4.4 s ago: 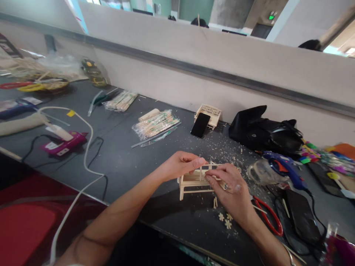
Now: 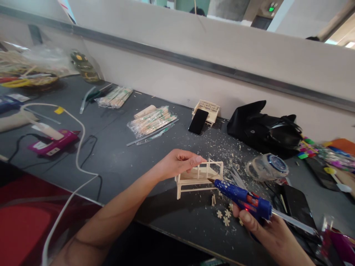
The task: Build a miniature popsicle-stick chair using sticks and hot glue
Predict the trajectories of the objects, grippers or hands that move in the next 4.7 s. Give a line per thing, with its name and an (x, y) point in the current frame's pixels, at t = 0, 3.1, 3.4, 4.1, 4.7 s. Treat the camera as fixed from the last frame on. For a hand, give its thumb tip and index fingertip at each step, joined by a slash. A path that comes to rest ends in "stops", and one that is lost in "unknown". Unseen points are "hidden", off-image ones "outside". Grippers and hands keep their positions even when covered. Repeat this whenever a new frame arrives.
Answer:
blue hot glue gun: (247, 201) hidden (238, 207) (235, 204) (236, 203)
left hand: (201, 158)/(195, 173) (205, 166)/(202, 168) (205, 169)/(195, 173) (202, 167)/(193, 172) (202, 168)/(194, 173)

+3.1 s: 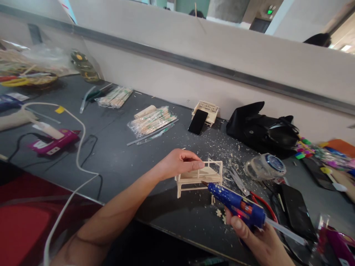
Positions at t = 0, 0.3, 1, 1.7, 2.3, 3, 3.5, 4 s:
miniature wooden stick chair: (199, 177) (199, 177) (199, 178) (199, 178) (199, 178) (199, 177) (202, 162) (199, 162)
blue hot glue gun: hidden (238, 205) (234, 202) (235, 201) (237, 201) (257, 210) (253, 210) (245, 216)
left hand: (205, 165)/(202, 167) (205, 168)/(195, 172) (202, 167)/(193, 172) (202, 167)/(194, 172) (202, 167)/(194, 172) (201, 165)/(194, 171) (196, 167)/(195, 171) (190, 165)/(200, 164)

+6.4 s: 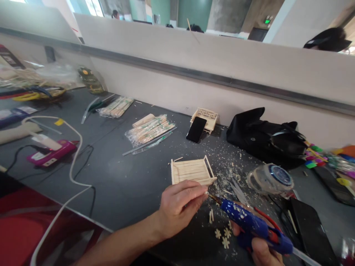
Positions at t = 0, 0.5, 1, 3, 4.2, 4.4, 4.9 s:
blue hot glue gun: hidden (261, 227) hidden (256, 236) (278, 179) (280, 172) (289, 181)
short wooden stick: (206, 192) (204, 190) (214, 193) (214, 190) (186, 195) (194, 201) (215, 223)
left hand: (206, 194)/(212, 192) (205, 193)/(210, 193) (219, 189)/(220, 190) (217, 186)/(218, 186) (202, 196)/(201, 199) (207, 204)/(206, 207) (220, 222)/(220, 223)

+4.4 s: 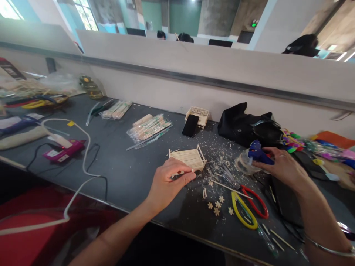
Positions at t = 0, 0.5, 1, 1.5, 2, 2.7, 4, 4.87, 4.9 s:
short wooden stick: (186, 172) (202, 186) (199, 182) (198, 187) (192, 171) (189, 173) hidden hidden hidden
left hand: (195, 174)/(195, 175) (206, 185)/(206, 186) (202, 184)/(200, 187) (196, 187)/(198, 187) (178, 171)/(185, 161) (174, 173)/(184, 158) stops
right hand: (248, 158)/(260, 150) (210, 195)/(206, 191) (201, 187)/(200, 188) (200, 190)/(195, 194) (194, 169)/(191, 174) (190, 172)/(188, 175) stops

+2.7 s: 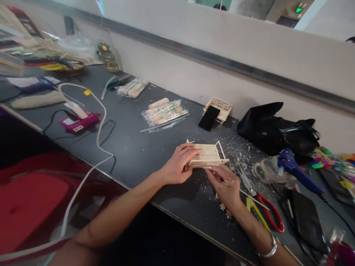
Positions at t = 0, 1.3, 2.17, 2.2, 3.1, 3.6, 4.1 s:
left hand: (189, 165)/(204, 152) (189, 166)/(205, 153) (189, 166)/(206, 153) (189, 166)/(205, 153) (196, 166)/(204, 157) (202, 165)/(205, 158) (205, 163)/(206, 160)

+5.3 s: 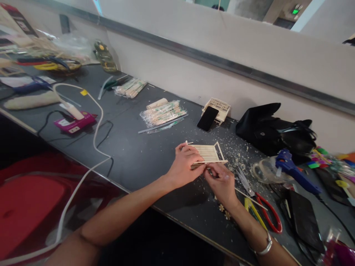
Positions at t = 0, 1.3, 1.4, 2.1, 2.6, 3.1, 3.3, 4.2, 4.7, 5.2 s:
short wooden stick: hidden hidden hidden (205, 154) (205, 154) (208, 143) stops
left hand: (205, 164)/(202, 166) (204, 164)/(202, 167) (204, 164)/(202, 166) (200, 151)/(199, 154) (205, 137)/(203, 141) (207, 141)/(206, 146) stops
right hand: (208, 168)/(203, 172) (207, 168)/(204, 172) (207, 167)/(203, 172) (238, 156)/(232, 158) (228, 153)/(221, 155) (212, 144)/(208, 146) stops

